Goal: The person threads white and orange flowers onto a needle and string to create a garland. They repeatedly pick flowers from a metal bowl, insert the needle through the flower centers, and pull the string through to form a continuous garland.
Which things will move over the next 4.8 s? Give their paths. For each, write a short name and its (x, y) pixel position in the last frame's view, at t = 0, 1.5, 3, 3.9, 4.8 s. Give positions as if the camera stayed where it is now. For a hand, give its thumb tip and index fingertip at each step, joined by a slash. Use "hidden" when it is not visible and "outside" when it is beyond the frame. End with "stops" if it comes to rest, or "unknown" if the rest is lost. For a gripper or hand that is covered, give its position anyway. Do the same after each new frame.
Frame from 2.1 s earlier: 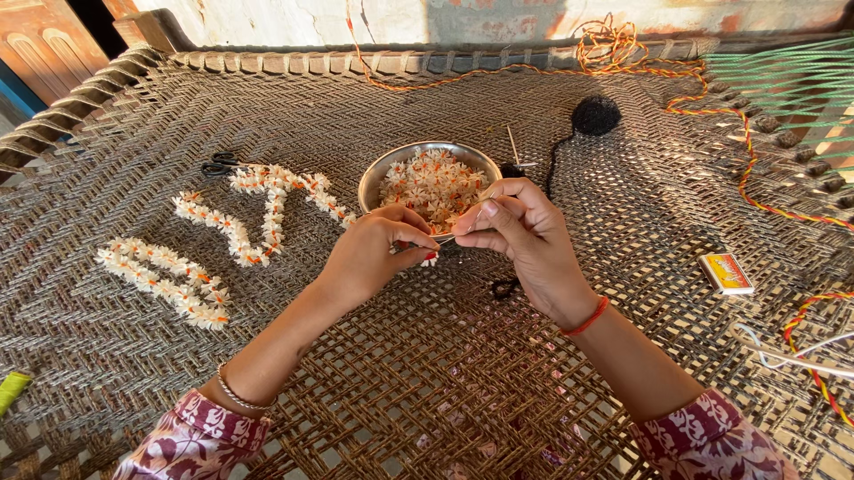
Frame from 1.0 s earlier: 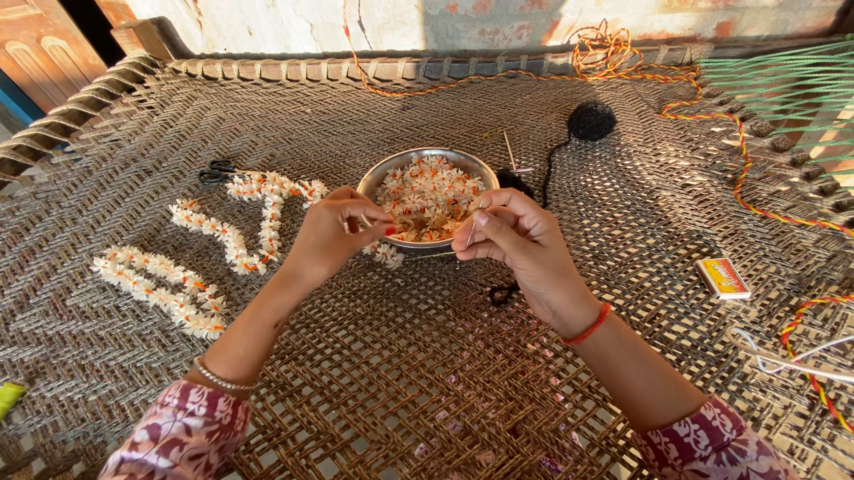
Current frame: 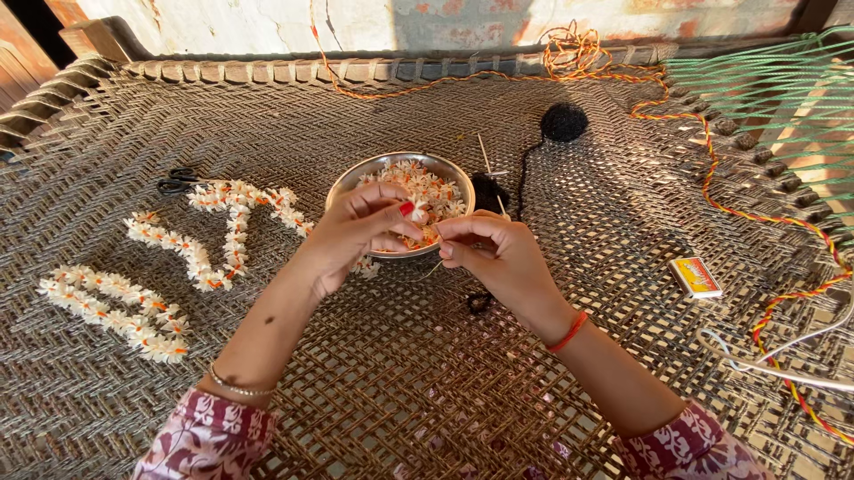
white and orange flower: (419, 211) (412, 226) (433, 228) (440, 237) hidden
left hand: (401, 212)/(407, 203) (399, 225)/(411, 223) (412, 225)/(432, 233) (429, 232)/(442, 231) (427, 244)/(437, 242)
right hand: (445, 246)/(435, 230) (452, 243)/(459, 202) (452, 246)/(451, 210) (446, 245)/(439, 224) (428, 265)/(432, 252)

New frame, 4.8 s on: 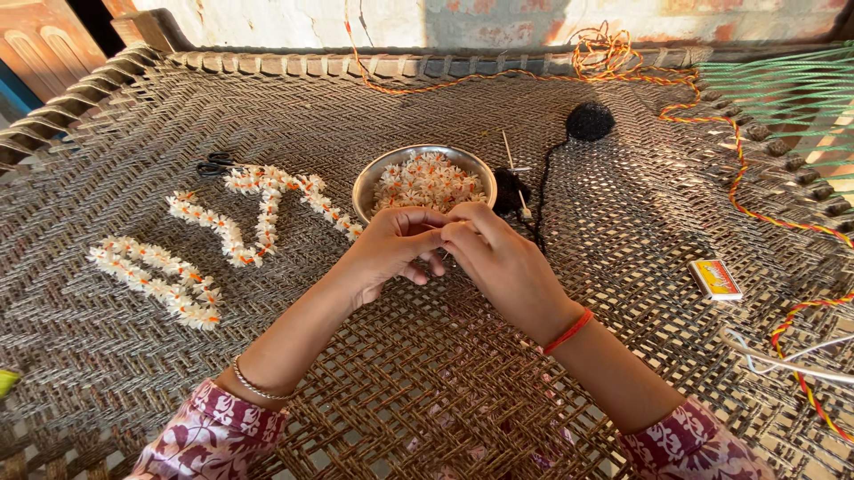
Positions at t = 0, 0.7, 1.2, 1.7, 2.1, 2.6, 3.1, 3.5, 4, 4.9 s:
threaded sewing needle: hidden (442, 239) (459, 235) (460, 248) (458, 237) (467, 241) (461, 232) stops
white and orange flower: hidden (431, 240) (392, 257) (383, 265) hidden hidden hidden hidden hidden hidden
white and orange flower: hidden hidden hidden hidden hidden hidden (425, 189) (451, 204) (463, 210) (463, 211)
left hand: (447, 231)/(456, 230) (419, 240)/(423, 242) (389, 254)/(387, 252) (378, 249)/(369, 245) (391, 200)/(392, 193) (409, 181)/(407, 180) (414, 191)/(418, 186) (444, 215)/(446, 189) (456, 219)/(462, 201) (454, 218)/(462, 201)
right hand: (447, 250)/(451, 238) (469, 222)/(467, 220) (472, 221)/(474, 225) (463, 234)/(461, 238) (464, 249)/(453, 240) (472, 248)/(461, 244) (466, 243)/(457, 234) (466, 244)/(457, 236) stops

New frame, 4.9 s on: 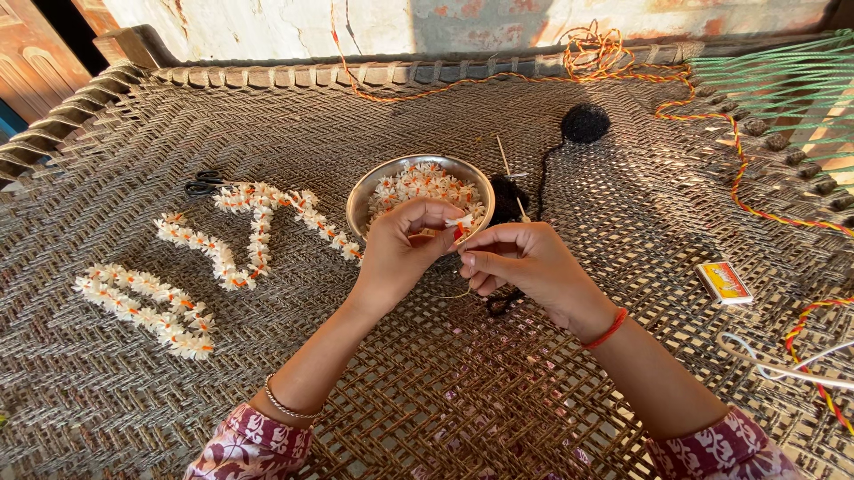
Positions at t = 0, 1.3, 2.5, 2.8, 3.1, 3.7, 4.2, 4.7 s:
threaded sewing needle: (460, 248) (484, 240) (484, 238) (480, 241) (483, 246) (472, 240) (471, 234) (458, 243)
white and orange flower: (460, 224) (478, 246) hidden hidden (408, 286) stops
white and orange flower: hidden hidden hidden hidden hidden hidden (428, 223) (439, 244)
left hand: (452, 232)/(459, 214) (467, 251)/(479, 238) (394, 318)/(412, 278) (385, 323)/(401, 283) (379, 261)/(388, 244) (404, 214)/(405, 206) (415, 226)/(425, 211) (429, 243)/(446, 239)
right hand: (469, 256)/(461, 252) (492, 226)/(480, 227) (496, 211)/(484, 221) (492, 217)/(480, 223) (489, 225)/(473, 218) (482, 241)/(468, 237) (482, 244)/(472, 228) (472, 253)/(466, 242)

